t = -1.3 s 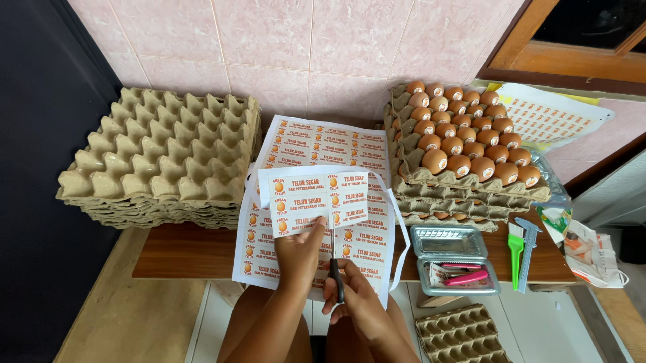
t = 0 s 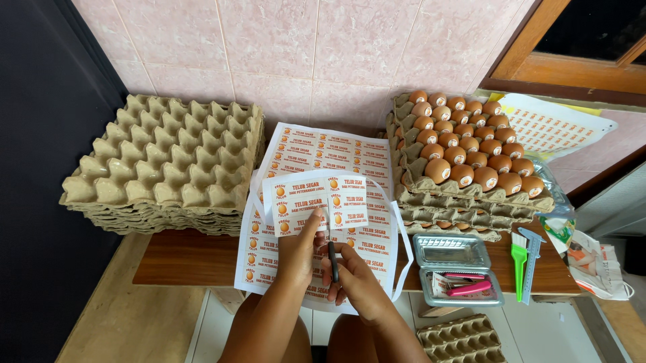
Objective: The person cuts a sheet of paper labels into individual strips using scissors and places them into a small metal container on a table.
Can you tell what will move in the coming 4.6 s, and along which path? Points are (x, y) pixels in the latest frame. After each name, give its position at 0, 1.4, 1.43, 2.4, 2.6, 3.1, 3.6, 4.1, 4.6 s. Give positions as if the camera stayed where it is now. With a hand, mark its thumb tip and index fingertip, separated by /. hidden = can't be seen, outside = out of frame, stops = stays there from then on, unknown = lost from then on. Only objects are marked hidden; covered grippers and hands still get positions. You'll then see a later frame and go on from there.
small printed label sheet piece: (321, 205) (316, 210) (316, 209) (323, 212) (323, 215) (327, 216) stops
left hand: (319, 210)/(316, 211) (322, 222)/(321, 217) (322, 222)/(320, 216) (314, 217)/(302, 203) (316, 221)/(305, 207) (322, 223)/(312, 210) stops
right hand: (329, 262)/(320, 255) (343, 266)/(326, 262) (343, 267)/(326, 262) (345, 265)/(326, 262) (343, 262)/(330, 263) (343, 262)/(328, 262) (341, 264)/(325, 262) (339, 267)/(324, 260) (343, 263)/(340, 272)

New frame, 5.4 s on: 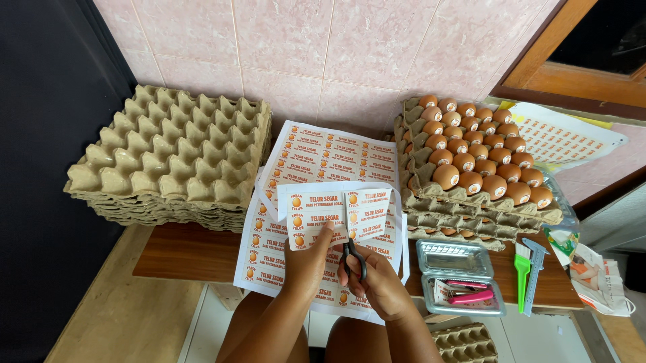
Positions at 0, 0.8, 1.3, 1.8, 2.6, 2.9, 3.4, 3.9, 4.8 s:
left hand: (329, 223)/(323, 212) (330, 221)/(324, 210) (329, 223)/(323, 213) (332, 224)/(327, 218) (333, 224)/(328, 215) (333, 224)/(327, 214) (335, 224)/(329, 215) (336, 224)/(332, 215) (338, 228)/(337, 227)
right hand: (349, 257)/(345, 270) (347, 256)/(335, 248) (346, 261)/(339, 255) (354, 265)/(338, 260) (350, 266)/(343, 258) (354, 265)/(340, 251) (353, 265)/(346, 254) (351, 265)/(351, 248) (354, 260)/(348, 238)

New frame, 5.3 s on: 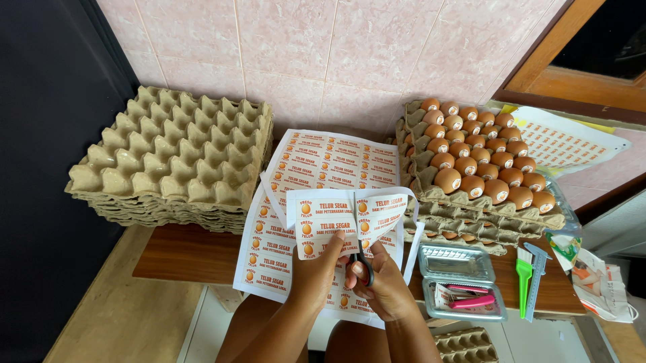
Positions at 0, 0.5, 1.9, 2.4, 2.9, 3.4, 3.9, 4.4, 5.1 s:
black-handled scissors: (359, 245) (358, 245) (360, 242) (361, 242) (362, 242) (363, 243) (358, 244) (401, 261) (411, 234)
small printed label sheet piece: (348, 220) (348, 220) (350, 221) (352, 222) (353, 223) (354, 224) (347, 219) (342, 206) (361, 224)
left hand: (341, 232)/(337, 231) (338, 234)/(337, 230) (342, 236)/(344, 237) (342, 236)/(343, 235) (347, 235)/(349, 244) (347, 238)/(348, 236) (337, 232)/(338, 230) (323, 213)/(316, 191) (331, 219)/(334, 214)
right hand: (353, 266)/(350, 241) (351, 266)/(350, 242) (353, 262)/(352, 242) (355, 263)/(355, 241) (356, 265)/(355, 241) (356, 263)/(355, 244) (357, 267)/(352, 234) (382, 278)/(382, 261) (386, 234)/(399, 231)

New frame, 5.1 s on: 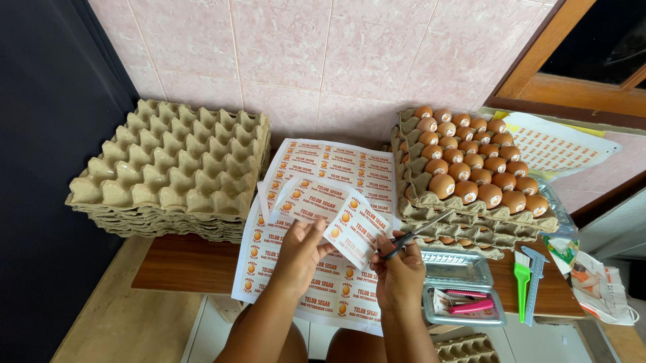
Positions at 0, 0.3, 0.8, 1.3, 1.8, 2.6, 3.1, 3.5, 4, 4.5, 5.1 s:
black-handled scissors: (406, 239) (401, 246) (388, 253) (373, 273) (345, 296) (341, 289) stops
small printed label sheet piece: (356, 230) (352, 229) (354, 237) (340, 231) (347, 232) stops
label piece with long white margin strip: (311, 202) (301, 216) (335, 185) (329, 203) stops
left hand: (326, 226)/(330, 220) (338, 226)/(336, 202) (338, 230)/(328, 211) (328, 224)/(332, 232) (329, 223)/(317, 246) (331, 225)/(320, 247) (333, 226)/(320, 249) (333, 227)/(321, 249) (335, 227)/(327, 248) (334, 227)/(322, 250) (335, 227)/(321, 250)
right hand: (382, 240)/(395, 236) (376, 249)/(389, 247) (358, 255)/(368, 250) (359, 287)/(361, 279) (335, 316)/(332, 311) (333, 307)/(330, 305) stops

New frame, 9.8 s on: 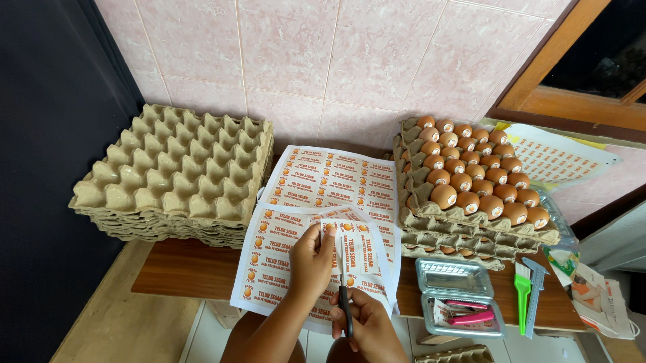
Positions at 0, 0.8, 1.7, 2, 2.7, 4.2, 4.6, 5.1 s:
black-handled scissors: (343, 289) (345, 286) (347, 285) (348, 285) (348, 284) (349, 282) stops
small printed label sheet piece: (349, 246) (352, 250) (353, 252) (354, 253) (356, 255) stops
left hand: (332, 230)/(325, 253) (335, 233)/(329, 254) (337, 234)/(331, 255) (336, 235)/(334, 218) (338, 237)/(338, 221) (337, 240)/(338, 223) stops
right hand: (333, 309)/(331, 305) (336, 304)/(333, 303) (337, 301)/(331, 300) (337, 302)/(333, 305) (339, 298)/(330, 297) (339, 296)/(333, 302) (342, 294)/(344, 311) (342, 293)/(343, 309)

